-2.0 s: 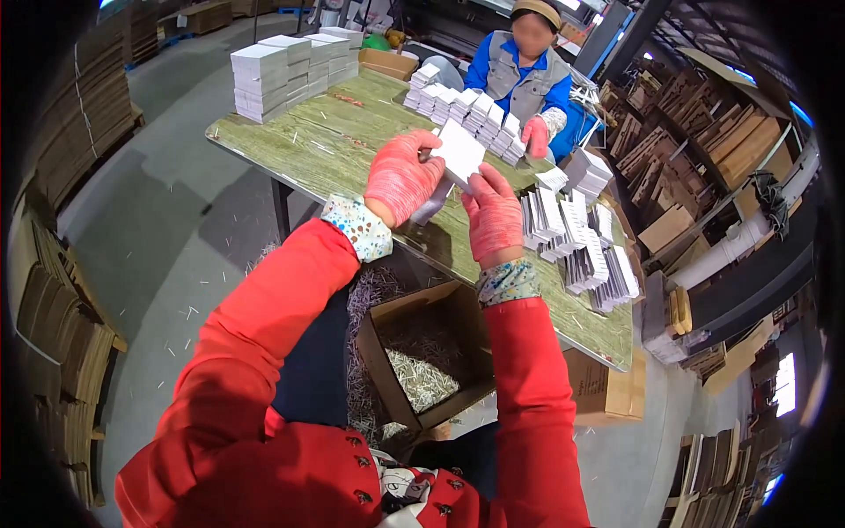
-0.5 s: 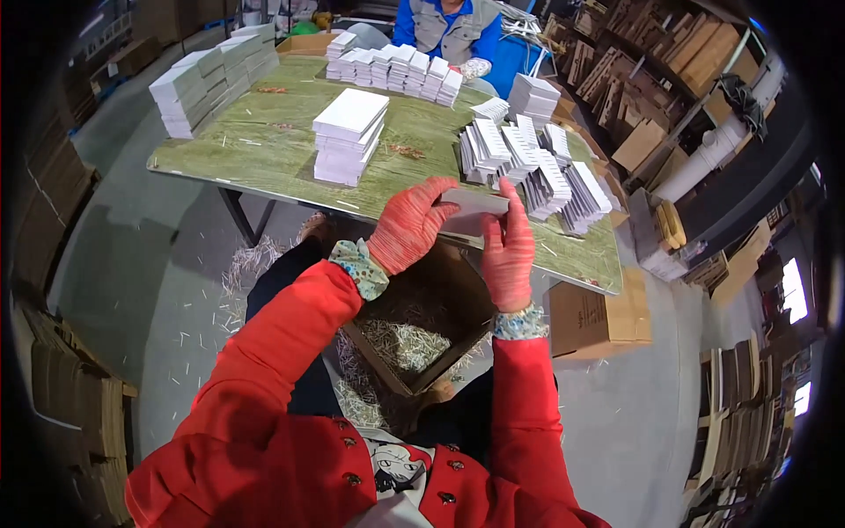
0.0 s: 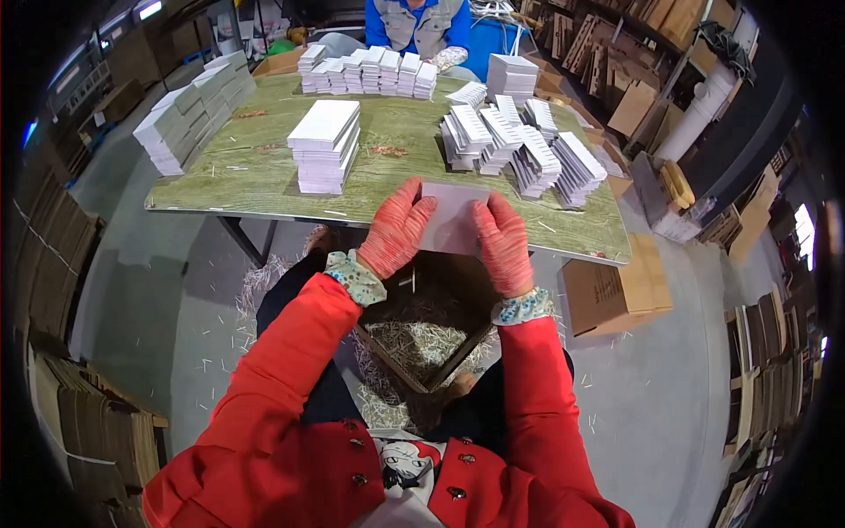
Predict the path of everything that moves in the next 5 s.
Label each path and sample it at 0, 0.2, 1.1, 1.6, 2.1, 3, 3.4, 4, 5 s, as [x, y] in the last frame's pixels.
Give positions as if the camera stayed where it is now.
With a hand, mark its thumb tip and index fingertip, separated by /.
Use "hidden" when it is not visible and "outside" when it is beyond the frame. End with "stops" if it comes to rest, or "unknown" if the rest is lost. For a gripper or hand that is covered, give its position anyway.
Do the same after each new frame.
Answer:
bundle of white slotted cardboard dividers: [444, 218] [442, 237] [419, 290] [413, 314] [399, 334] [419, 331] [384, 348] [374, 419] [370, 402]
bundle of white slotted cardboard dividers: hidden hidden hidden hidden hidden [436, 330] [423, 362] [400, 418] [456, 404]
left hand: [432, 203]/[431, 188] [431, 216]/[435, 203] [399, 239]/[418, 248] [402, 271]/[422, 277] [397, 271]/[415, 283] [403, 281]/[421, 295] [379, 264]/[396, 275] [357, 363]/[378, 385] [350, 397]/[358, 402]
right hand: [476, 204]/[470, 188] [473, 211]/[466, 202] [453, 236]/[433, 246] [445, 244]/[428, 273] [425, 269]/[415, 293] [432, 269]/[428, 289] [389, 291]/[406, 302] [391, 351]/[397, 373] [480, 394]/[472, 404]

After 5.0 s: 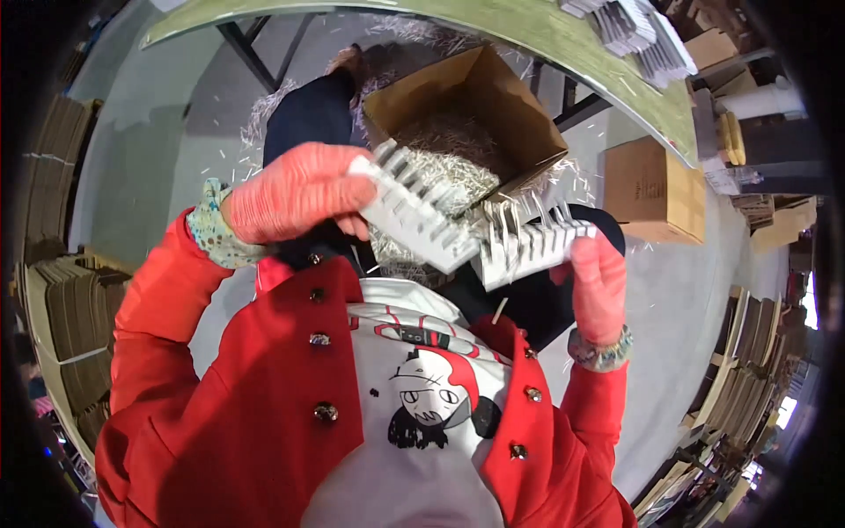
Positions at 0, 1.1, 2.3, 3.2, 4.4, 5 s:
bundle of white slotted cardboard dividers: [412, 214] [456, 204] [472, 141] [477, 170] outside outside
bundle of white slotted cardboard dividers: [535, 247] [457, 274] [491, 210] [508, 201] [596, 113] [521, 196]
left hand: [377, 197]/[389, 213] [424, 252]/[442, 213] [479, 186]/[483, 148] [476, 153]/[483, 129] [607, 37]/[588, 31] [568, 101]/[538, 112]
right hand: [576, 240]/[556, 253] [534, 195]/[525, 159] [514, 179]/[516, 144] [520, 141]/[498, 120] [615, 112]/[604, 97] [566, 158]/[574, 162]

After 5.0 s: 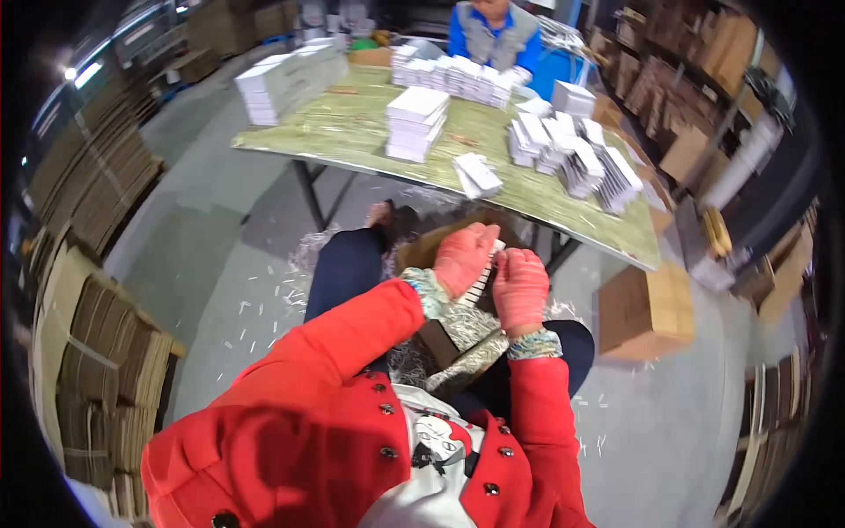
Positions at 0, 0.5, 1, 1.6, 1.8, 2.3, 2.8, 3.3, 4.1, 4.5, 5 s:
bundle of white slotted cardboard dividers: [481, 275] [461, 242] [473, 218] [463, 212] [472, 219] [472, 217] [475, 222] [478, 224] [475, 215] [464, 208] [448, 191]
left hand: [493, 228]/[486, 237] [485, 209]/[472, 213] [489, 190]/[487, 202] [478, 191]/[474, 206] [483, 195]/[483, 211] [477, 192]/[477, 208] [476, 194]/[482, 212] [477, 194]/[484, 214] [473, 187]/[478, 206] [460, 180]/[469, 198] [440, 172]/[456, 185]
right hand: [498, 253]/[503, 256] [472, 249]/[481, 249] [487, 210]/[487, 224] [483, 227]/[490, 233] [488, 218]/[489, 228] [489, 218]/[489, 230] [488, 226]/[492, 231] [490, 221]/[493, 217] [487, 226]/[489, 223] [488, 208]/[488, 193] [455, 207]/[456, 187]

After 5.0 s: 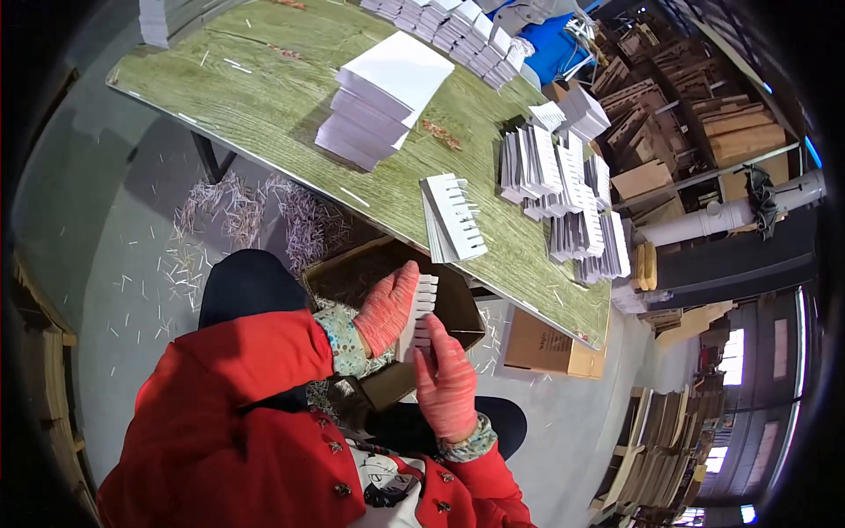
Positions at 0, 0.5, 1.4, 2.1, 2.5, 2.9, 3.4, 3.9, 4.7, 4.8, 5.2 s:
bundle of white slotted cardboard dividers: [452, 218] [452, 218] [452, 218] [452, 218] [452, 218] [427, 222] [452, 305] [440, 315] [419, 326] [416, 326] [415, 320]
bundle of white slotted cardboard dividers: [417, 317] [488, 147] [459, 146] [461, 123] [481, 157] stops
left hand: [411, 261]/[429, 284] [411, 292]/[417, 317] [421, 290]/[416, 312] [411, 334]/[403, 335] [410, 299]/[403, 310] [413, 252]/[426, 273] [449, 321]/[452, 323] [465, 312]/[467, 307] [470, 323]/[470, 329] [469, 322]/[466, 320] [458, 316]/[455, 315]
right hand: [424, 353]/[435, 318] [499, 174]/[503, 151] [479, 175]/[496, 165] [450, 146]/[441, 130] [469, 178]/[463, 151] [425, 263]/[434, 233] [482, 307]/[482, 282] [493, 317]/[503, 295] [483, 332]/[487, 338] [479, 333]/[484, 339] [475, 337]/[482, 343]

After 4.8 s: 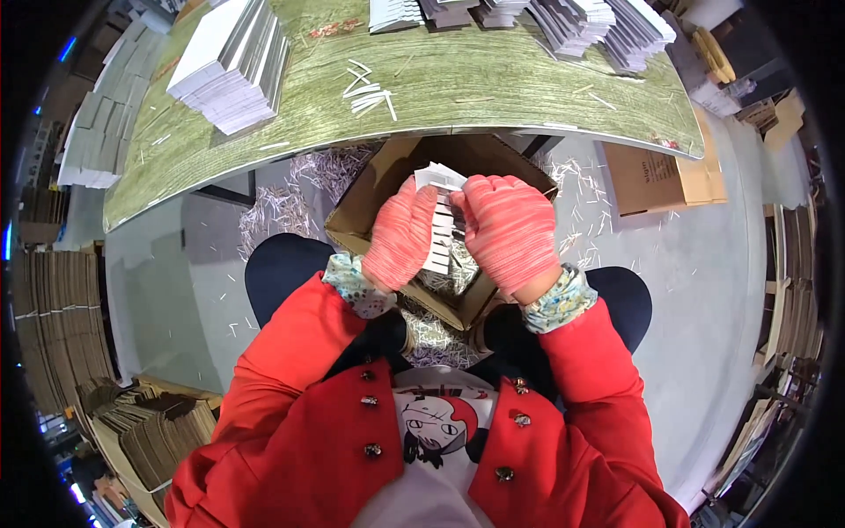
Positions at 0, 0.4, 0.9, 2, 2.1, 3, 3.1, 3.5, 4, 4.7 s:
bundle of white slotted cardboard dividers: [438, 219] [441, 214] [438, 232] [427, 221] [423, 223] [426, 221] [429, 216] [425, 227] [423, 233] [434, 217]
left hand: [436, 187]/[449, 185] [432, 186]/[440, 186] [420, 200]/[439, 209] [405, 190]/[432, 186] [402, 196]/[440, 201] [416, 195]/[445, 211] [419, 185]/[441, 193] [423, 200]/[452, 223] [406, 204]/[434, 225] [423, 192]/[457, 211]
right hand: [461, 195]/[476, 200] [465, 202]/[483, 206] [471, 214]/[481, 224] [440, 218]/[443, 226] [442, 218]/[441, 227] [438, 229]/[437, 233] [439, 231]/[444, 231] [443, 247]/[440, 251] [450, 256]/[454, 256] [463, 228]/[465, 227]

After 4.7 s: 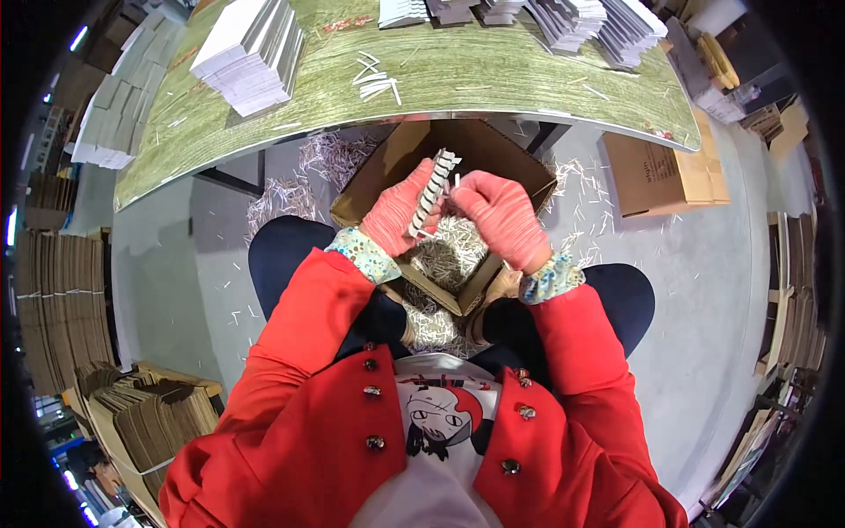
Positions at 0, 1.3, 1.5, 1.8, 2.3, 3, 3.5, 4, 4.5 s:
bundle of white slotted cardboard dividers: [432, 193] [424, 181] [419, 177] [427, 172] [468, 50] [429, 7] outside outside outside
left hand: [420, 164]/[452, 183] [404, 147]/[430, 159] [402, 149]/[429, 161] [393, 156]/[432, 160] [380, 168]/[412, 175] [394, 195]/[407, 206] [370, 214]/[385, 227] [366, 218]/[379, 233] [393, 223]/[404, 237]
right hand: [456, 196]/[459, 198] [455, 209]/[456, 208] [475, 200]/[476, 187] [433, 200]/[436, 166] [424, 74]/[402, 24] [341, 29]/outside [328, 2]/outside [297, 34]/[319, 8] [319, 24]/[333, 2]

